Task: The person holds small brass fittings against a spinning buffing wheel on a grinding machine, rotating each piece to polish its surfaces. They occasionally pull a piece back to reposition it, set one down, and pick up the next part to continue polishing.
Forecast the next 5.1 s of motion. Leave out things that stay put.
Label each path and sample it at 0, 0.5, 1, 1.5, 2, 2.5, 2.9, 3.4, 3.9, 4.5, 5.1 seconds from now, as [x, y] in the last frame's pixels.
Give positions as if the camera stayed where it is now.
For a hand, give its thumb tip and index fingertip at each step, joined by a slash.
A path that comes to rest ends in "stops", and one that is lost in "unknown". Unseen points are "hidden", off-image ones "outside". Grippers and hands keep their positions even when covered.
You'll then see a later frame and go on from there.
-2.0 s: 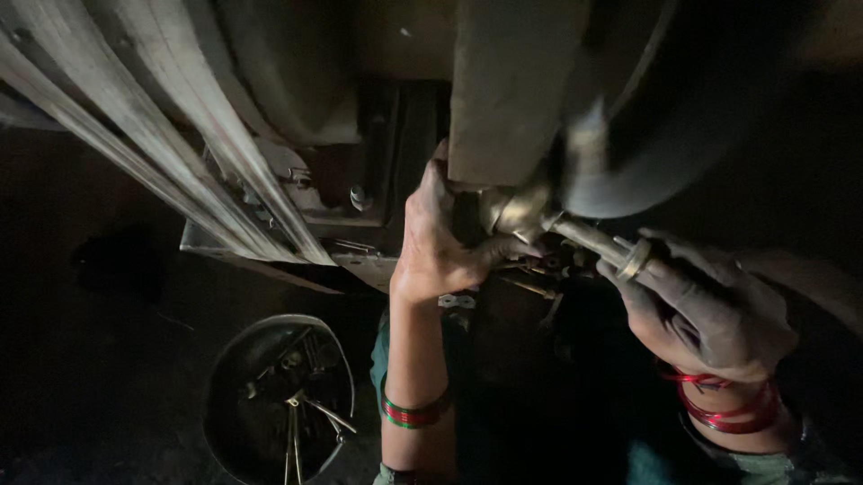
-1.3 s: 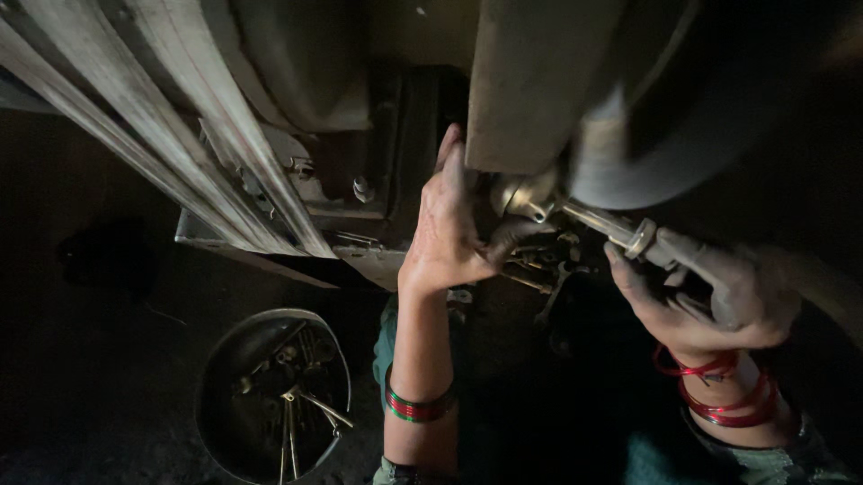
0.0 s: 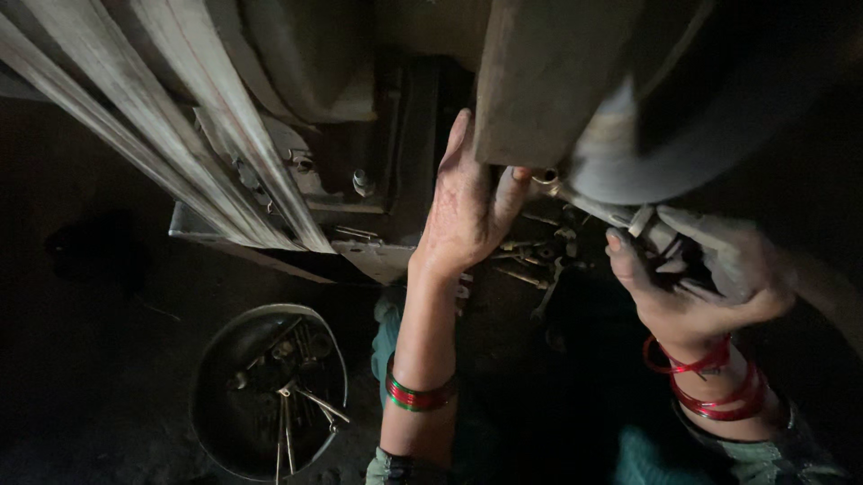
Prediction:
domed brass fitting: [542, 179] [550, 179] [546, 197] [538, 202] [543, 205] [527, 200] [500, 221] [516, 221] [495, 212] [527, 221] [533, 209]
steel holding rod with collar: [626, 218] [630, 218] [622, 235] [609, 244] [614, 248] [598, 249] [575, 268] [593, 254] [578, 247] [608, 254] [623, 229]
left hand: [528, 166]/[508, 108] [535, 152]/[530, 125] [522, 157]/[522, 130] [509, 174]/[511, 149] [513, 170]/[519, 160] [490, 165]/[499, 154] [485, 235]/[480, 184] [511, 239]/[496, 187] [504, 226]/[469, 186] [527, 233]/[508, 185] [547, 234]/[520, 169]
right hand: [612, 253]/[759, 242] [623, 250]/[768, 236] [616, 260]/[724, 237] [598, 274]/[713, 254] [605, 277]/[672, 250] [594, 281]/[651, 245] [583, 300]/[611, 273] [593, 284]/[643, 247] [578, 280]/[627, 246] [609, 280]/[664, 247] [625, 255]/[748, 243]

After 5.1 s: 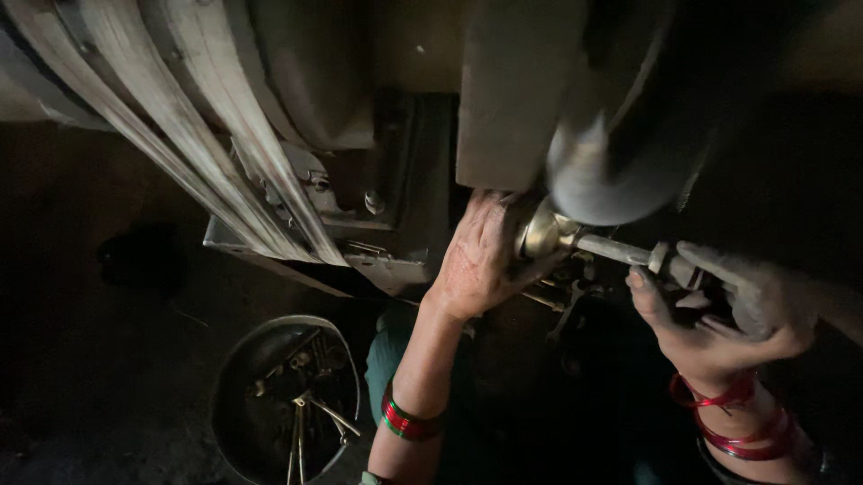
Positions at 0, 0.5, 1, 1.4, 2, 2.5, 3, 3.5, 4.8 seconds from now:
domed brass fitting: [545, 232] [557, 222] [555, 212] [542, 222] [532, 221] [530, 220] [537, 213] [540, 207] [504, 259]
steel holding rod with collar: [636, 256] [651, 239] [657, 227] [630, 246] [619, 243] [625, 249] [633, 229] [657, 228] [557, 322]
left hand: [558, 257]/[532, 192] [572, 246]/[549, 193] [566, 239]/[545, 191] [559, 248]/[534, 183] [550, 241]/[516, 182] [551, 248]/[515, 192] [559, 236]/[524, 170] [563, 231]/[527, 190] [528, 260]/[476, 230]
right hand: [639, 282]/[765, 276] [657, 263]/[781, 252] [657, 254]/[759, 234] [628, 271]/[760, 259] [620, 273]/[707, 238] [623, 280]/[702, 242] [646, 257]/[752, 242] [656, 227]/[762, 209] [587, 372]/[580, 373]

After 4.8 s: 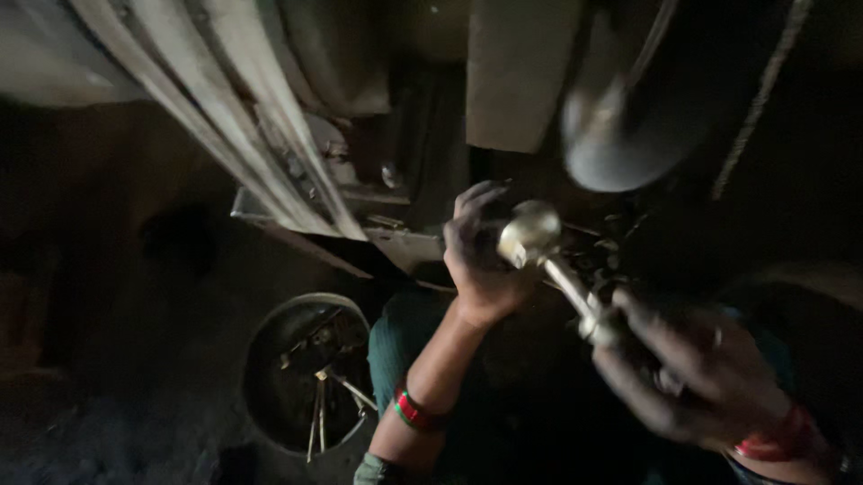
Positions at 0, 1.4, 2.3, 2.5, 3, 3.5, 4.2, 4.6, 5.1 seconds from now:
domed brass fitting: [529, 233] [525, 186] [546, 187] [550, 183] [554, 171] [548, 192] [560, 201] [559, 219] [571, 206]
steel holding rod with collar: [581, 299] [612, 221] [639, 229] [642, 220] [644, 202] [634, 242] [637, 244] [645, 281] [648, 248]
left hand: [553, 237]/[500, 203] [527, 204]/[495, 183] [545, 201]/[521, 195] [539, 198]/[523, 188] [546, 190]/[524, 162] [563, 194]/[523, 188] [542, 216]/[535, 175] [578, 223]/[518, 200] [548, 222]/[546, 177]
right hand: [611, 352]/[604, 350] [642, 240]/[649, 240] [687, 249]/[680, 245] [693, 236]/[679, 233] [668, 219]/[681, 210] [671, 273]/[665, 275] [672, 278]/[664, 272] [681, 315]/[666, 321] [682, 274]/[680, 276]

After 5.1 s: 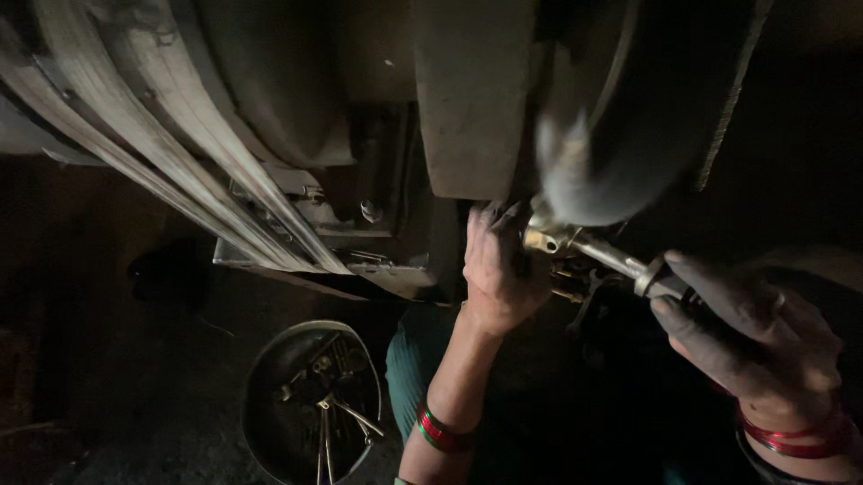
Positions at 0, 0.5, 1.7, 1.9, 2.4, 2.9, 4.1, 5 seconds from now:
domed brass fitting: [549, 228] [523, 217] [545, 203] [545, 202] [546, 216] [490, 331] outside hidden
steel holding rod with collar: [628, 265] [609, 254] [633, 227] [634, 228] [621, 240] [473, 430] outside outside
left hand: [529, 242]/[521, 201] [510, 234]/[490, 199] [531, 231]/[513, 184] [536, 232]/[519, 181] [523, 237]/[515, 193] [510, 357]/[464, 306] outside [285, 472]/outside
right hand: [664, 288]/[661, 295] [653, 274]/[647, 276] [649, 242]/[668, 232] [650, 236]/[669, 229] [661, 263]/[663, 256] outside outside unknown

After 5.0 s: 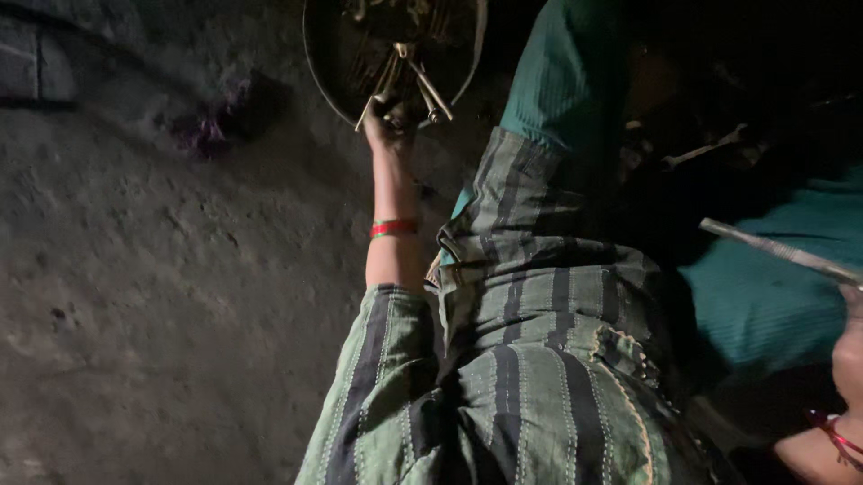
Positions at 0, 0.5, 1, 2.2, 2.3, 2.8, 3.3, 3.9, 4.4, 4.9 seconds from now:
steel holding rod with collar: [742, 279] [726, 280] hidden [798, 160] [806, 164] [834, 189] [718, 167] [791, 139] [784, 152] [781, 165]
dull brass fitting: hidden hidden hidden [809, 267] [812, 278] [787, 251] [820, 185] [804, 105] [797, 111] [791, 119]
left hand: [370, 60]/[380, 83] [499, 111]/[503, 107] [642, 263]/[641, 241] [822, 82]/[823, 129] [827, 85]/[833, 129] outside [741, 127]/[785, 103] [772, 157]/[801, 105] [779, 153]/[796, 104] [779, 156]/[788, 109]

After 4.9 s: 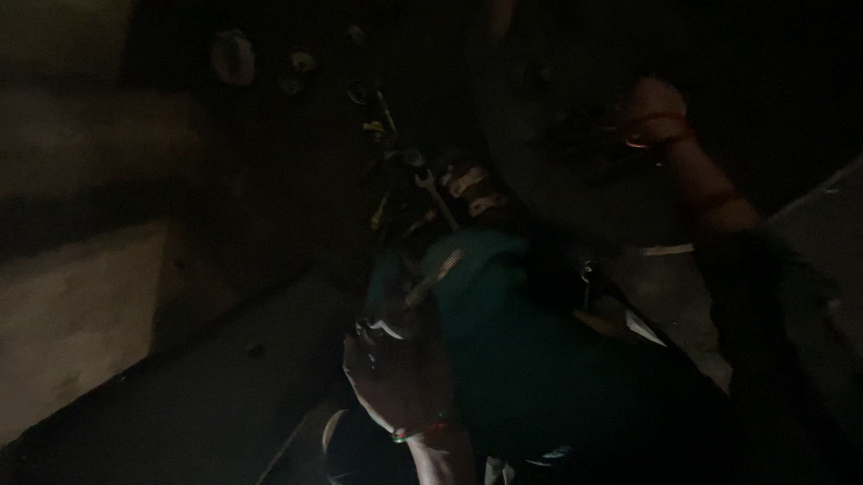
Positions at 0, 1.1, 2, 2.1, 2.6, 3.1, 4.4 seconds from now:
steel holding rod with collar: [426, 283] [429, 283] [434, 295] [433, 295] [486, 328] [505, 326] hidden
dull brass fitting: [384, 318] [383, 323] [388, 324] [389, 323] [437, 323] [454, 310] hidden
dull brass fitting: hidden [686, 148] [689, 224] [684, 223] [692, 247] [678, 258] [641, 312]
left hand: [414, 322]/[379, 308] [349, 350]/[365, 329] [355, 358]/[377, 356] [357, 360]/[379, 360] [378, 332]/[403, 330] [406, 306]/[423, 292] [615, 336]/[623, 305]
right hand: [587, 94]/[611, 102] [640, 176]/[672, 146] [650, 204]/[642, 183] [658, 202]/[645, 181] [732, 266]/[696, 230] [702, 294]/[678, 244] [671, 331]/[652, 309]

